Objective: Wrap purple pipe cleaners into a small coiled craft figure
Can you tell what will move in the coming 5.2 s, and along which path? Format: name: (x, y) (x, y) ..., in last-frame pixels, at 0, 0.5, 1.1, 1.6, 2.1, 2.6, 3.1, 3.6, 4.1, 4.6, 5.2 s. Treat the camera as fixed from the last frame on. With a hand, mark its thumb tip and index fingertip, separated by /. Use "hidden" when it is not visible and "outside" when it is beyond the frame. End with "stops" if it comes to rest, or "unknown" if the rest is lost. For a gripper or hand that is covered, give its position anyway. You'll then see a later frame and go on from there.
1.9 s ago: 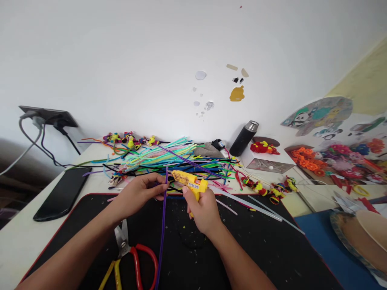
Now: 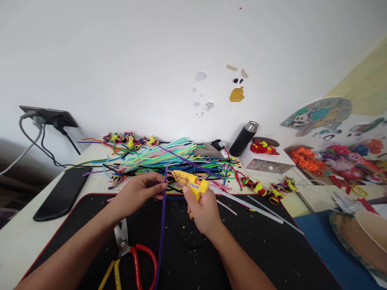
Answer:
yellow hot glue gun: (190, 181) (189, 182) (188, 183) (187, 183) (188, 183) (168, 201) (167, 213) (172, 223) (175, 226) stops
long purple pipe cleaner: (163, 227) (162, 228) (162, 228) (162, 229) (153, 209) (132, 234) (142, 242) (145, 244) (155, 243) (156, 235) (162, 240)
small purple coiled craft figure: hidden hidden hidden hidden hidden hidden hidden hidden hidden (148, 201) (156, 207)
left hand: (169, 185)/(167, 188) (169, 184)/(166, 187) (168, 184)/(166, 186) (168, 183)/(165, 186) (155, 173)/(149, 177) (134, 172)/(131, 171) (150, 182)/(150, 181) (157, 186)/(157, 187) (170, 196)/(168, 196) (165, 194)/(165, 195) (173, 198)/(172, 202)
right hand: (183, 186)/(181, 198) (182, 188)/(182, 201) (181, 188)/(181, 199) (180, 189)/(181, 199) (180, 189)/(185, 204) (157, 210)/(163, 221) (156, 218)/(162, 229) (175, 230)/(184, 236) (174, 189)/(175, 193) (167, 186)/(168, 187) (172, 192)/(173, 195)

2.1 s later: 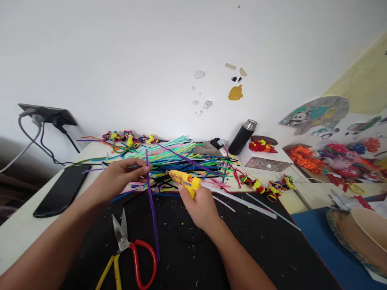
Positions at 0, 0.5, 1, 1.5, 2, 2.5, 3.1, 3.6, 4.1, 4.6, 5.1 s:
yellow hot glue gun: (186, 180) (162, 202) (159, 216) (164, 226) stops
long purple pipe cleaner: (152, 205) (130, 228) (141, 236) (144, 238) (154, 237) (154, 230) (161, 234) (163, 236) (163, 236) (172, 236) (182, 236)
small purple coiled craft figure: hidden hidden hidden hidden hidden (147, 197) (155, 203) (160, 176) (160, 175) (161, 175) (162, 177)
left hand: (154, 170)/(148, 174) (132, 167)/(130, 168) (149, 178)/(149, 178) (156, 181)/(155, 184) (168, 192)/(167, 192) (164, 190)/(164, 192) (171, 194)/(171, 198) (161, 175)/(167, 166) (163, 174)/(167, 163) (160, 171)/(168, 162) (163, 175)/(165, 166)
right hand: (179, 186)/(184, 201) (156, 206)/(162, 217) (155, 214)/(161, 226) (174, 226)/(183, 232) (172, 185)/(173, 190) (166, 182)/(166, 183) (170, 188)/(172, 191) (174, 187)/(177, 190) (180, 185)/(182, 190) (180, 184)/(182, 191) (181, 185)/(182, 194)

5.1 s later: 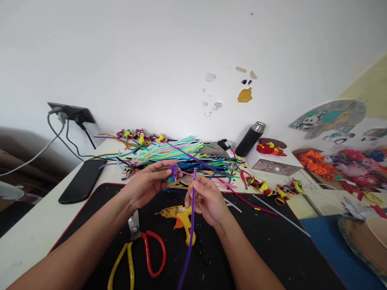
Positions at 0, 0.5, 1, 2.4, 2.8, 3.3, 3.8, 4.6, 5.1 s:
long purple pipe cleaner: (192, 227) (196, 227) (184, 234) (184, 242) (184, 245) (184, 245) (183, 245) (206, 240) (206, 240)
small purple coiled craft figure: (173, 173) (172, 175) (170, 178) (174, 183) (173, 185) (172, 187) (172, 186) (170, 182) (171, 182)
left hand: (174, 171)/(176, 163) (177, 172)/(178, 164) (177, 171)/(178, 167) (179, 180)/(185, 175) (173, 195)/(184, 177) (173, 196)/(183, 181) (173, 193)/(183, 179) (172, 186)/(182, 173) (172, 186)/(181, 171)
right hand: (192, 180)/(192, 190) (191, 182)/(191, 191) (176, 195)/(183, 200) (174, 206)/(180, 209) (174, 208)/(178, 211) (174, 208)/(178, 211) (172, 204)/(176, 209) (176, 191)/(183, 198) (178, 190)/(184, 197)

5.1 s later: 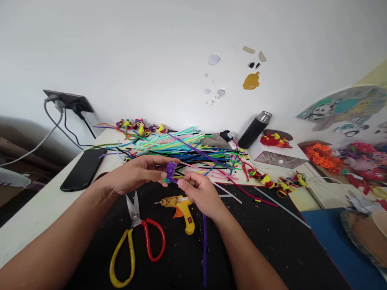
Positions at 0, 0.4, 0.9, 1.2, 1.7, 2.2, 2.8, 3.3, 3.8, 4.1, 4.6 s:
long purple pipe cleaner: (205, 230) (205, 230) (204, 229) (205, 229) (205, 228) (206, 228) (205, 227) (206, 224) (205, 223) stops
small purple coiled craft figure: (170, 172) (172, 173) (174, 175) (175, 175) (177, 170) (178, 169) (181, 170) stops
left hand: (170, 176)/(181, 161) (172, 178)/(183, 162) (173, 179)/(182, 164) (173, 178)/(183, 164) (175, 173)/(181, 157) (177, 174)/(182, 156) (179, 176)/(184, 157) stops
right hand: (177, 180)/(184, 187) (176, 180)/(184, 187) (176, 181)/(182, 188) (175, 180)/(181, 187) (179, 175)/(184, 185) (182, 174)/(184, 184) stops

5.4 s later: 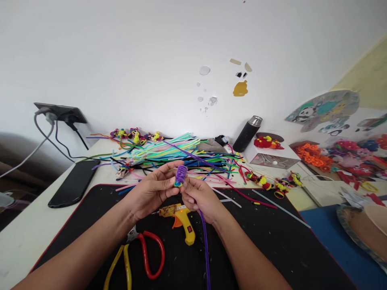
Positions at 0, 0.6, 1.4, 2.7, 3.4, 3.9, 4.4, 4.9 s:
left hand: (179, 182)/(183, 163) (180, 182)/(183, 163) (179, 182)/(182, 162) (179, 183)/(182, 163) (178, 181)/(182, 167) (178, 182)/(178, 168) (177, 183)/(178, 169) (177, 182)/(175, 171)

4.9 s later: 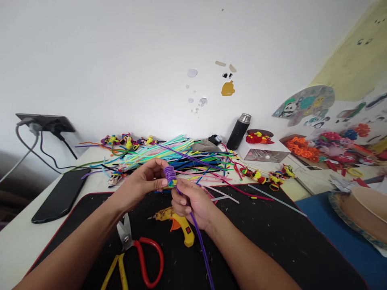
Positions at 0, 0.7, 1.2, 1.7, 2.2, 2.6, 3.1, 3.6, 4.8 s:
small purple coiled craft figure: (171, 176) (168, 182) (162, 190) (157, 190) (156, 190) (156, 192) (158, 189) stops
left hand: (171, 181)/(169, 170) (167, 178)/(175, 175) (171, 185)/(169, 185) (168, 180)/(165, 187) (163, 182)/(164, 185) (161, 181)/(163, 184) (161, 180)/(166, 178) (164, 177)/(169, 175) (169, 180)/(165, 188)
right hand: (175, 180)/(179, 189) (169, 186)/(172, 189) (161, 193)/(165, 195) (160, 195)/(164, 197) (161, 194)/(167, 200) (160, 194)/(167, 200) (160, 193)/(170, 199) (165, 190)/(166, 197) (159, 195)/(168, 200)

